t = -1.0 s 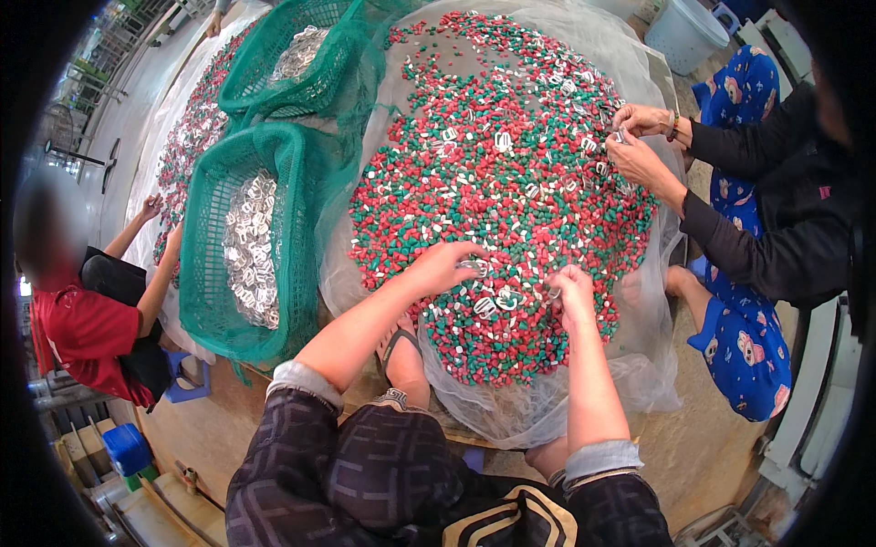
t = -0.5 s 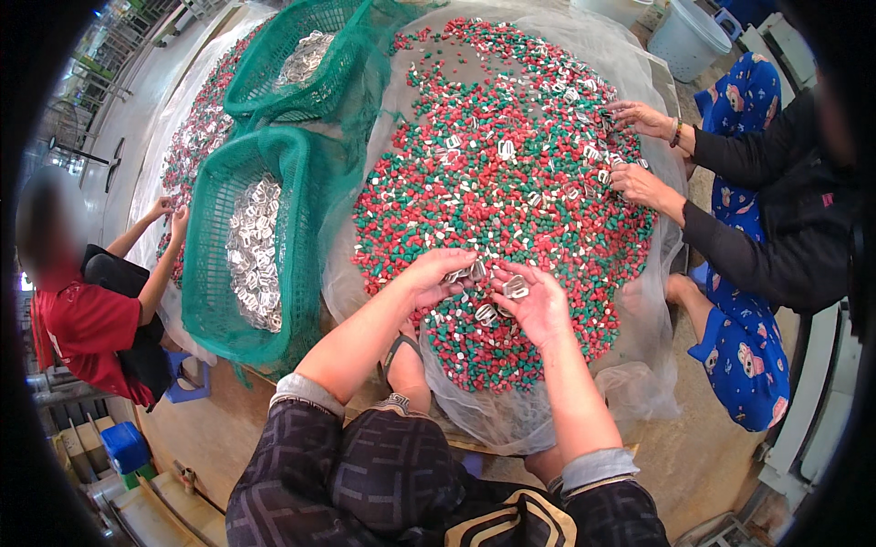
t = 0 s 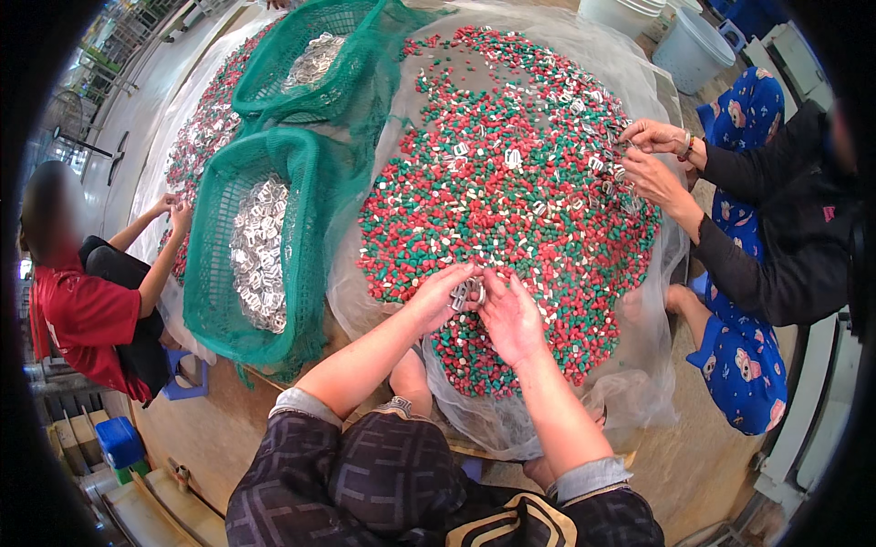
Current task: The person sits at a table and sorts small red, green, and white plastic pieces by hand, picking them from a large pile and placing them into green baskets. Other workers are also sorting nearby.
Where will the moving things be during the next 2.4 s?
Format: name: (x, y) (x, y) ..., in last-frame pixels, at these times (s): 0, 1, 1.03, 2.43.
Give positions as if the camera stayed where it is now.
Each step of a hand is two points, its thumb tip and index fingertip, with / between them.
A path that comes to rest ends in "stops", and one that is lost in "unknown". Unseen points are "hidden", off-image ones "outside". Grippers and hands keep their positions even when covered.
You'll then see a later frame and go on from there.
bunch of silver buckles: (467, 294) (458, 313) (458, 315) (478, 299)
left hand: (465, 265)/(480, 270) (468, 291)/(469, 284) (468, 294)/(468, 285) (480, 314)/(485, 300)
right hand: (514, 277)/(481, 271) (509, 280)/(482, 268) (510, 280)/(482, 268) (511, 328)/(523, 307)

